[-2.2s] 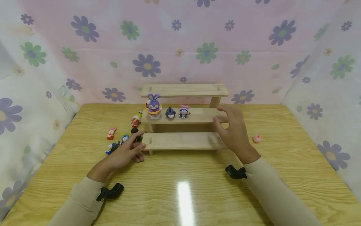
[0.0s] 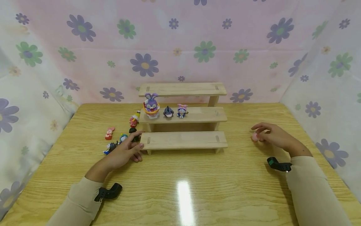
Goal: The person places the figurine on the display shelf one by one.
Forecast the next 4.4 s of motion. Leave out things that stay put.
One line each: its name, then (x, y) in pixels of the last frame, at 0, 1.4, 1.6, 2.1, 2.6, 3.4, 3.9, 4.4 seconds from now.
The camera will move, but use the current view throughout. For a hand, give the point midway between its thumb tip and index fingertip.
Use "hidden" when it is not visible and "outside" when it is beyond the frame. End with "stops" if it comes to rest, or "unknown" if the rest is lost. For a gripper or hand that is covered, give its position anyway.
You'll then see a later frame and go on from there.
small round pink figurine: (255, 136) (249, 133) (249, 129) (243, 117) (228, 110) (205, 112) (194, 112) (195, 112)
right hand: (257, 131) (253, 129) (252, 126) (247, 114) (231, 107) (208, 108) (199, 108) (199, 111)

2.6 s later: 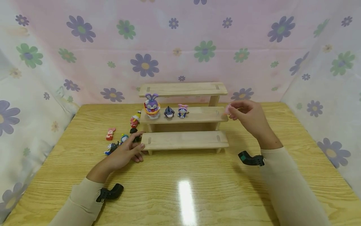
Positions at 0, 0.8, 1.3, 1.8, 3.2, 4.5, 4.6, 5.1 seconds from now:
small round pink figurine: (228, 110) (205, 112) (195, 112) stops
left hand: (146, 138) (146, 138) (146, 138) (147, 138) (146, 137) (144, 134) (139, 130) (112, 126)
right hand: (232, 106) (208, 108) (199, 108) (200, 111) (234, 115) (228, 144) stops

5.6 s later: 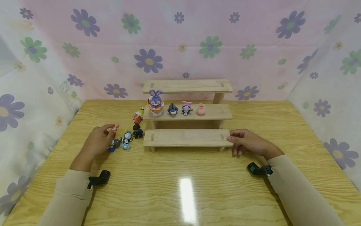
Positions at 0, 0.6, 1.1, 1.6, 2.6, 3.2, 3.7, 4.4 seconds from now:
pink and red piglet figurine: (115, 129) (114, 131) (112, 129) (113, 123) (130, 114) (180, 115) (206, 112) (217, 104)
left hand: (117, 127) (118, 129) (116, 127) (115, 120) (138, 115) (185, 117) (212, 113) (223, 103)

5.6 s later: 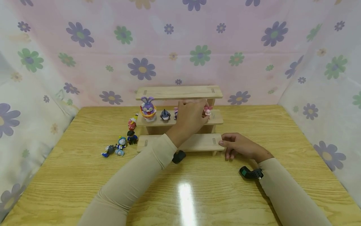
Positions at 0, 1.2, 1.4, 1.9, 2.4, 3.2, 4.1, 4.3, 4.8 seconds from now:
pink bear figurine on yellow and white base: (132, 123) (132, 123) (132, 123) (132, 123) (132, 123) (131, 121) (130, 125) (129, 122) (123, 108)
left hand: (213, 113) (173, 110) (148, 100) (128, 97) (134, 111) (138, 119) (135, 126) (134, 121) (130, 106)

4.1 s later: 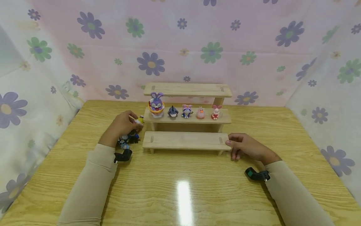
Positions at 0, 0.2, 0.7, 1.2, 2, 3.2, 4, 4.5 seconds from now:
pink bear figurine on yellow and white base: (139, 121) (138, 118) (135, 103) (129, 89) (148, 98) (182, 123) (203, 129) (212, 132)
left hand: (142, 122) (141, 117) (137, 101) (129, 86) (151, 97) (189, 122) (210, 131) (218, 134)

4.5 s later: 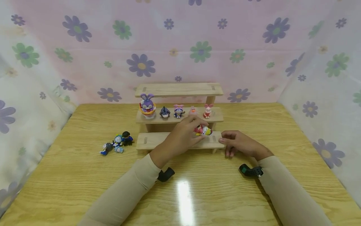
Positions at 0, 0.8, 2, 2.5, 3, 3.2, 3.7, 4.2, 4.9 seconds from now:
pink bear figurine on yellow and white base: (202, 131) (207, 135) hidden (211, 133) stops
left hand: (210, 132) (214, 134) (220, 131) (220, 129) (219, 130) (219, 129) (214, 127) (199, 130) (156, 128)

